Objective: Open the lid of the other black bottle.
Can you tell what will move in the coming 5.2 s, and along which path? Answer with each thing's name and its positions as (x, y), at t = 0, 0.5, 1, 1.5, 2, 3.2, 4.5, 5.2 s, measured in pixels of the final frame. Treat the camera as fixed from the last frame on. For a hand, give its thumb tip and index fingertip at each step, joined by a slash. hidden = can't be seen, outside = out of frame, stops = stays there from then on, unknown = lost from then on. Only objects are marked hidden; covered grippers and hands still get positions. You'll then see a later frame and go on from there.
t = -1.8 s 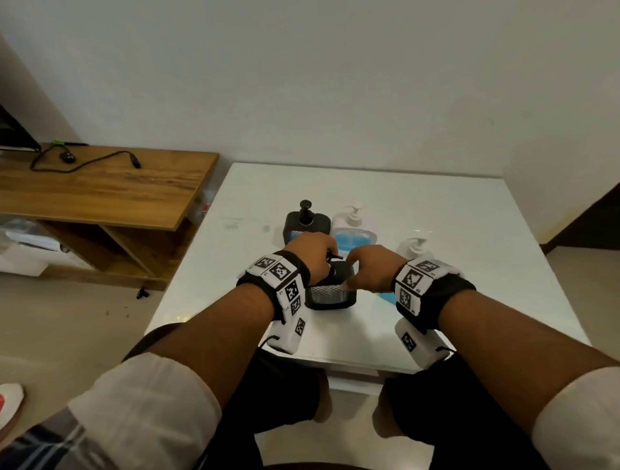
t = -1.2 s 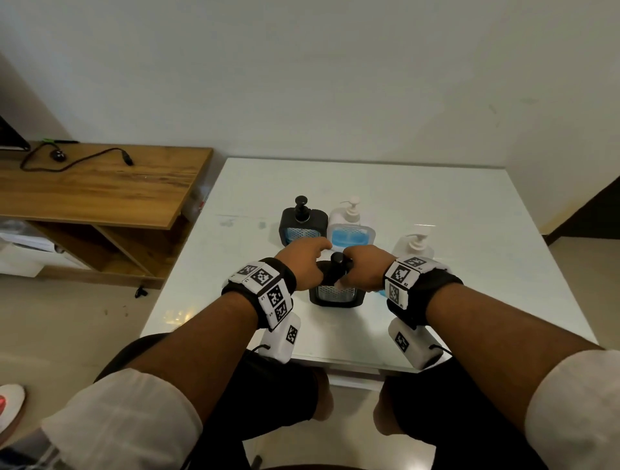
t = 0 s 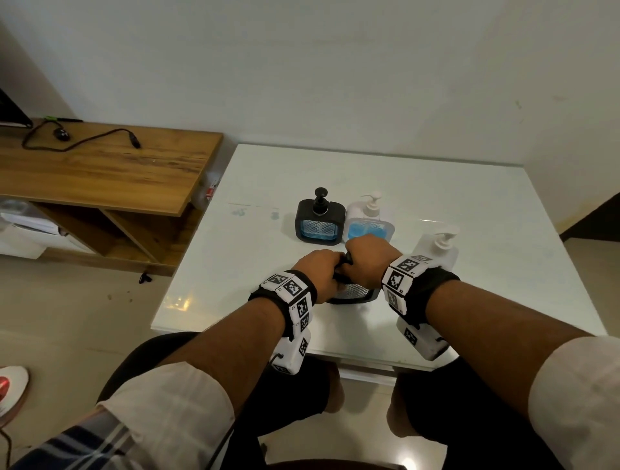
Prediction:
black soap bottle with mesh window: (353, 288) (352, 289) (352, 292) (352, 292) (348, 289) (351, 266) (361, 293) (355, 294)
black pump lid with tube: (346, 259) (344, 260) (346, 262) (345, 263) (352, 258) (384, 215) (358, 253) (354, 260)
left hand: (340, 281)/(344, 272) (339, 280)/(341, 269) (340, 284)/(344, 274) (340, 284)/(338, 273) (342, 286)/(337, 278) (370, 254)/(354, 234) (352, 297)/(342, 272) (347, 301)/(338, 279)
right hand: (337, 264)/(352, 262) (335, 263)/(349, 262) (336, 270)/(353, 264) (334, 273)/(347, 266) (335, 267)/(367, 266) (356, 218)/(379, 246) (342, 270)/(359, 266) (339, 269)/(363, 275)

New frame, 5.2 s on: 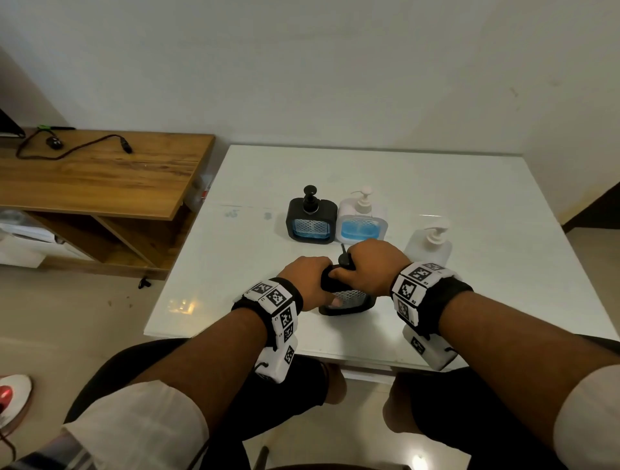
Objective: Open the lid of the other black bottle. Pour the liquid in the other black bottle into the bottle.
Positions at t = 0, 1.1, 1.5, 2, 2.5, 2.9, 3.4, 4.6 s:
black soap bottle with mesh window: (347, 294) (345, 295) (344, 296) (342, 295) (341, 294) (339, 294) (337, 295) (334, 288)
black pump lid with tube: (345, 259) (344, 268) (344, 270) (345, 265) (346, 261) (344, 260) (343, 263) (326, 212)
left hand: (339, 301)/(330, 279) (334, 299)/(331, 278) (335, 302)/(331, 279) (342, 301)/(335, 280) (336, 296)/(333, 277) (334, 296)/(332, 275) (329, 296)/(328, 278) (298, 282)/(287, 247)
right hand: (330, 269)/(354, 273) (330, 284)/(341, 266) (341, 283)/(338, 271) (332, 279)/(338, 259) (336, 277)/(336, 244) (338, 279)/(332, 242) (326, 281)/(335, 232) (318, 212)/(338, 179)

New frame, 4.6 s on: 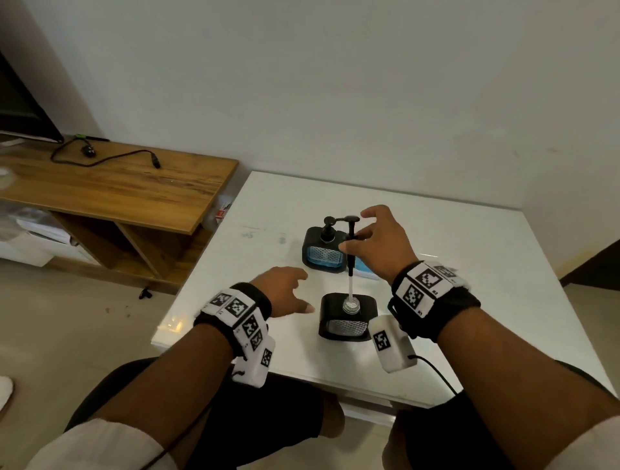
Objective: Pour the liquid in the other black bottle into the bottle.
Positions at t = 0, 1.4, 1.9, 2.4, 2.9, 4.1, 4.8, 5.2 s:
black soap bottle with mesh window: (348, 318) (348, 318) (348, 318) (348, 318) (351, 319) (377, 303) (370, 303) (381, 295)
black pump lid with tube: (351, 242) (270, 297) (273, 290) stops
tall translucent pump bottle with blue liquid: (434, 292) (434, 292) (434, 292) (434, 292) (434, 292) (398, 313) stops
left hand: (313, 306)/(304, 272) (243, 304)/(239, 280) (281, 276)/(272, 264) (336, 274)/(329, 260) (345, 327)/(339, 283) (391, 294)/(381, 282) (389, 293)/(378, 287) (404, 290)/(401, 267)
right hand: (341, 242)/(360, 214) (263, 292)/(286, 283) (302, 233)/(317, 237) (396, 226)/(408, 235) (449, 240)/(452, 245) (412, 249)/(395, 288) (420, 251)/(402, 283) (417, 249)/(403, 282)

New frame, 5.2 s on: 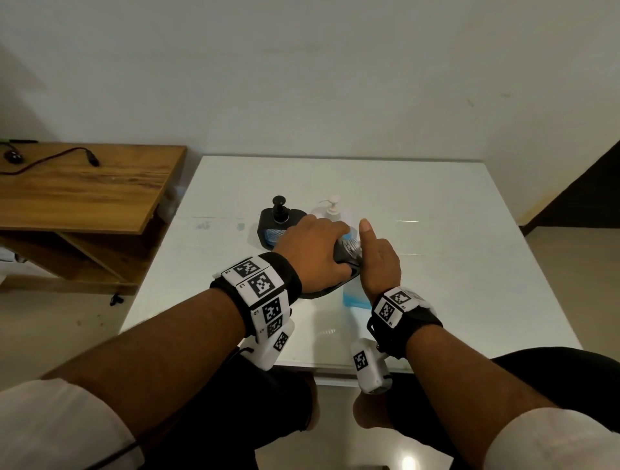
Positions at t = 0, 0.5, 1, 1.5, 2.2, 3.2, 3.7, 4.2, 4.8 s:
tall translucent pump bottle with blue liquid: (356, 289) (356, 289) (357, 288) (359, 290) (360, 290) (368, 287) (363, 289) stops
left hand: (352, 264)/(350, 241) (352, 262)/(351, 228) (352, 260)/(349, 220) (351, 260)/(349, 220) (352, 258)/(348, 217) (364, 254)/(356, 214) stops
right hand: (364, 220)/(357, 255) (368, 230)/(358, 249) (362, 224)/(356, 252) (364, 225)/(356, 252) (362, 219)/(346, 247) (368, 227)/(371, 253) (365, 241)/(367, 247) (364, 240)/(368, 246) (362, 235)/(367, 245)

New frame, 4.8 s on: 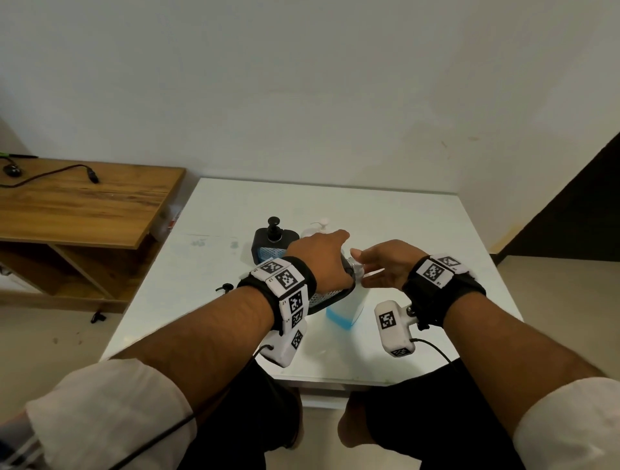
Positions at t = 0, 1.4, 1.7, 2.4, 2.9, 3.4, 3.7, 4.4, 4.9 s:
left hand: (351, 272)/(346, 238) (348, 271)/(343, 238) (351, 271)/(345, 240) (345, 275)/(339, 251) (354, 276)/(348, 248) (352, 276)/(346, 249) (351, 276)/(344, 249) (350, 273)/(345, 256) (350, 274)/(343, 257)
right hand: (349, 254)/(352, 264) (348, 253)/(357, 266) (349, 258)/(355, 266) (356, 249)/(347, 271) (345, 244)/(336, 261) stops

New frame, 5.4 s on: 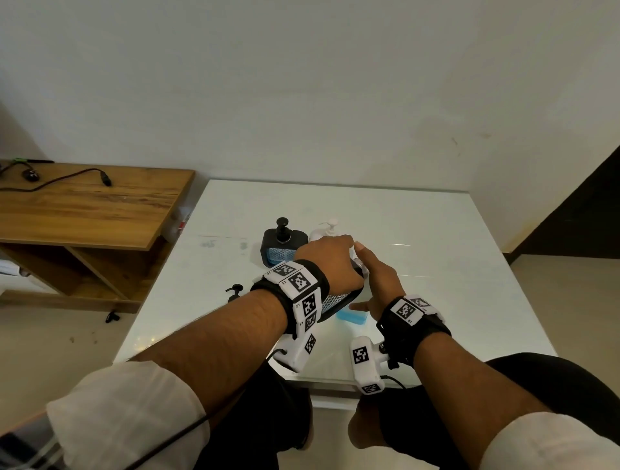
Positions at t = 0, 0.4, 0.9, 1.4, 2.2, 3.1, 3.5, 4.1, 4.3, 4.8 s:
right hand: (355, 244)/(349, 259) (356, 236)/(343, 256) (360, 233)/(340, 263) (369, 248)/(358, 266) (366, 247)/(357, 274) (362, 246)/(357, 267) (361, 242)/(341, 266) (363, 259)/(359, 261) (365, 263)/(361, 266) (361, 264)/(363, 265)

